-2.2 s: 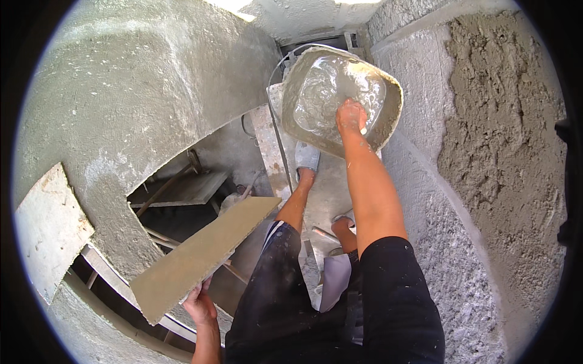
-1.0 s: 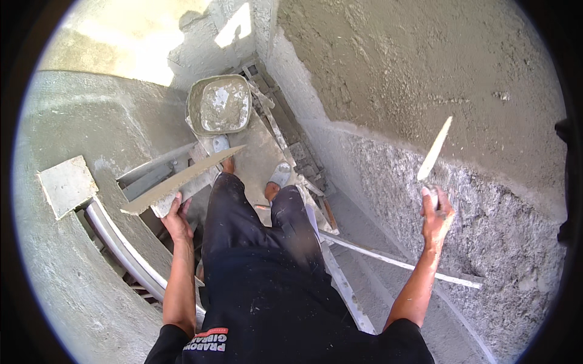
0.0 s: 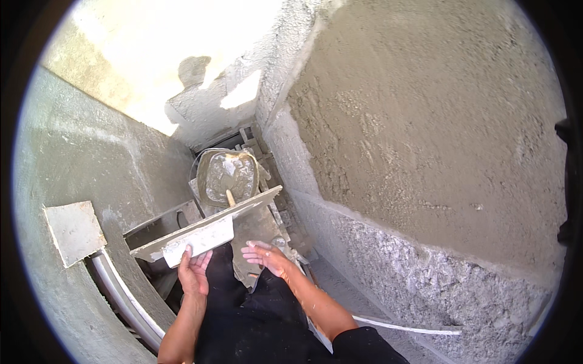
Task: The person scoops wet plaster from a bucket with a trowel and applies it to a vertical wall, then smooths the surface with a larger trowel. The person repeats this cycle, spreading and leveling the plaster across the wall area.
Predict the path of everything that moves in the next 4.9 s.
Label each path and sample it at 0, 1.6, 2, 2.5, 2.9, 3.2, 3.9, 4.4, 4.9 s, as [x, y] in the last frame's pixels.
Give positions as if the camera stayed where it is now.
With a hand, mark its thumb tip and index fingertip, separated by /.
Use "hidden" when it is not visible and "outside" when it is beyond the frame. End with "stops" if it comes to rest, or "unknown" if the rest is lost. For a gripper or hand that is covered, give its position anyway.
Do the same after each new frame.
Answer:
large rectangular plastering float: [204, 232] [457, 218] [426, 198] [467, 241] [431, 212] [422, 206] [406, 211] [387, 216] [385, 208]
left hand: [188, 248]/[191, 243] [267, 168]/[270, 162] [262, 157]/[263, 147] [268, 157]/[272, 147] [267, 162]/[271, 151] [266, 162]/[271, 151] [251, 163]/[256, 150] stops
right hand: [253, 245]/[248, 243] [442, 231]/[456, 238] [418, 210]/[428, 216] [461, 239]/[473, 256] [429, 221]/[439, 228] [414, 220]/[423, 221] [391, 214]/[396, 226] [377, 213]/[384, 226] [373, 206]/[380, 219]

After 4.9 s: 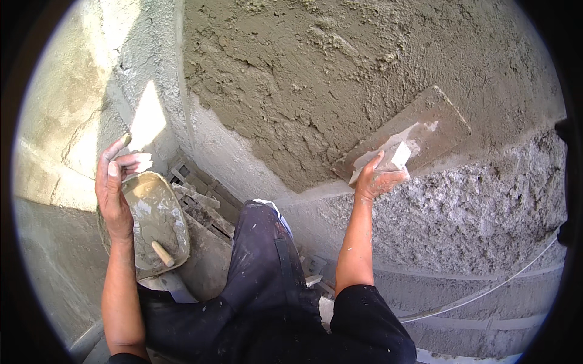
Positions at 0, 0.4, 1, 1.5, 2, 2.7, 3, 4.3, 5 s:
large rectangular plastering float: [405, 138] [373, 107] [405, 57] [362, 12] [326, 22] [313, 22] outside [401, 141] [425, 86]
left hand: [111, 164]/[123, 139] [127, 153]/[139, 132] [125, 148]/[138, 128] [136, 144]/[141, 123] [145, 137]/[146, 117] [146, 140]/[145, 123] [162, 134]/[158, 120] [165, 149]/[162, 131] [165, 154]/[161, 134]
right hand: [384, 147]/[407, 159] [353, 132]/[378, 135] [389, 76]/[424, 71] [372, 18]/[387, 4] [335, 28]/[333, 12] [314, 21]/[321, 4] outside [409, 166]/[420, 146] [415, 110]/[444, 109]

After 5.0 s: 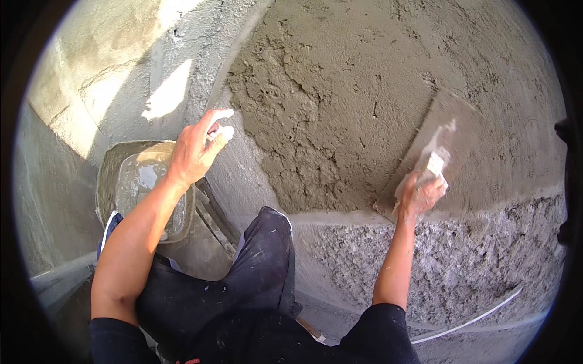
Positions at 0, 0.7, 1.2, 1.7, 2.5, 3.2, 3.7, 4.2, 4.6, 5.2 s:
large rectangular plastering float: [432, 155] [354, 93] [276, 68] [121, 88] [52, 112] [78, 86] [71, 82] [97, 83] [101, 80] [129, 93]
small pointed trowel with wooden handle: [157, 224] [157, 224] [157, 224] [157, 224] [150, 204] [142, 200] [160, 193] [316, 172] [414, 155] [165, 214]
left hand: [230, 133]/[228, 114] [231, 123]/[230, 107] [216, 124]/[215, 103] [103, 100]/[111, 101] [62, 137]/[57, 121] [73, 104]/[65, 96] [87, 87]/[75, 84] [98, 87]/[93, 84] [101, 85]/[92, 81] [113, 99]/[117, 96]
right hand: [418, 170]/[440, 175] [333, 104]/[352, 106] [266, 80]/[289, 82] [147, 84]/[147, 80] [162, 208]/[165, 200] [146, 192]/[153, 185] [196, 214]/[201, 197] [349, 214]/[353, 200] [408, 188]/[401, 187] [178, 211]/[184, 198]

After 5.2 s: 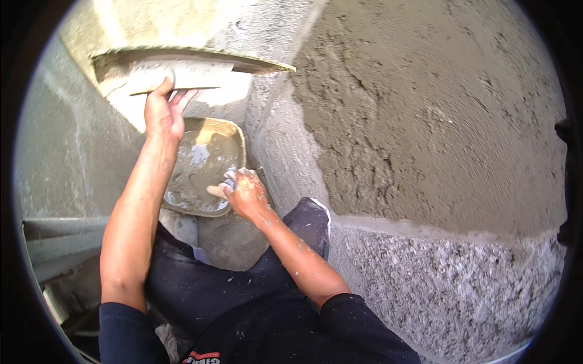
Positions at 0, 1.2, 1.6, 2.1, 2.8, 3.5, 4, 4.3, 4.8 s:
large rectangular plastering float: [187, 69] [464, 157] [458, 118] [408, 120] [435, 106] [532, 113] [371, 46] [344, 85] [208, 36]
left hand: [170, 72]/[175, 71] [305, 172]/[309, 168] [306, 157]/[311, 152] [289, 135]/[297, 127] [285, 133]/[293, 124] [274, 122]/[281, 113] [266, 118]/[267, 109] [248, 108]/[255, 108] [174, 84]/[197, 90]
right hand: [223, 187]/[232, 176] [451, 164]/[475, 169] [444, 129]/[477, 125] [395, 133]/[412, 115] [424, 115]/[442, 99] [537, 104]/[554, 110] [360, 48]/[366, 39] [333, 89]/[348, 80] [229, 45]/[231, 42]

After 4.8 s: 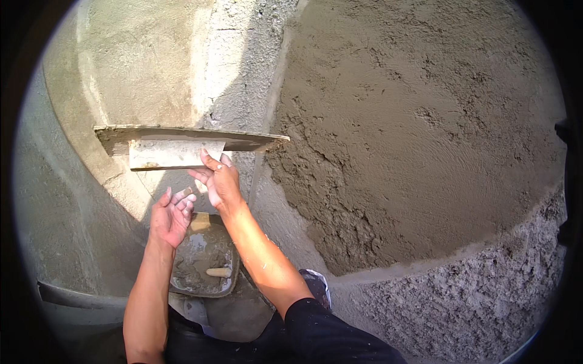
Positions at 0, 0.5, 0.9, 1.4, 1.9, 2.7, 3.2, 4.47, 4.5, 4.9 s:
large rectangular plastering float: [187, 146] [123, 204] [132, 187] [121, 183] [113, 194] [118, 179] [134, 169] [123, 181] [124, 181] [123, 186]
small pointed trowel with wooden handle: [205, 271] [205, 271] [206, 272] [204, 273] [208, 272] [211, 257] [228, 191] [165, 200] [158, 176] [156, 196]
left hand: [167, 187]/[187, 192] [112, 210]/[127, 200] [113, 200]/[120, 189] [105, 212]/[115, 203] [95, 210]/[106, 200] [96, 181]/[101, 174] [118, 187]/[129, 186] [114, 187]/[127, 182] [115, 188]/[129, 183] [115, 192]/[128, 185]
right hand: [205, 153]/[207, 148] [179, 203]/[180, 198] [218, 270]/[227, 263] [221, 269]/[225, 261] [214, 276]/[216, 265] [221, 273]/[222, 264] [234, 232]/[240, 226] [195, 213]/[204, 199] [188, 190]/[200, 180] [188, 200]/[198, 186]

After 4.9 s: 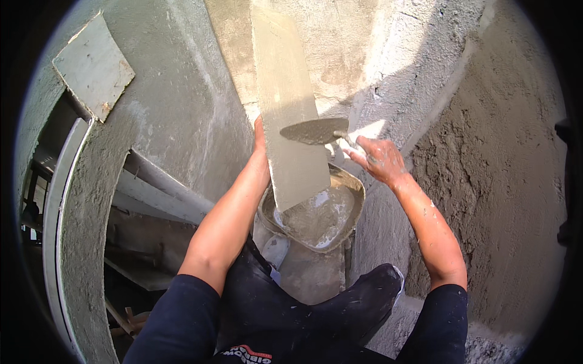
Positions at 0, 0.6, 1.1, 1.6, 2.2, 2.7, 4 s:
large rectangular plastering float: [289, 109] [303, 116] [282, 106] [298, 105] [320, 101] [282, 84] [314, 130]
small pointed trowel with wooden handle: [322, 133] [351, 48] [373, 98] [343, 169] [397, 45] [336, 191] [346, 204]
left hand: [278, 111]/[294, 111] [285, 113]/[301, 114] [269, 112]/[286, 113] [283, 99]/[293, 103] [308, 102]/[290, 99] [272, 90]/[261, 96] [303, 122]/[299, 131]
right hand: [351, 151]/[363, 144] [378, 80]/[389, 73] [389, 138]/[399, 134] [357, 193]/[364, 186] [411, 90]/[414, 96] [355, 210]/[363, 204] [349, 230]/[357, 229]

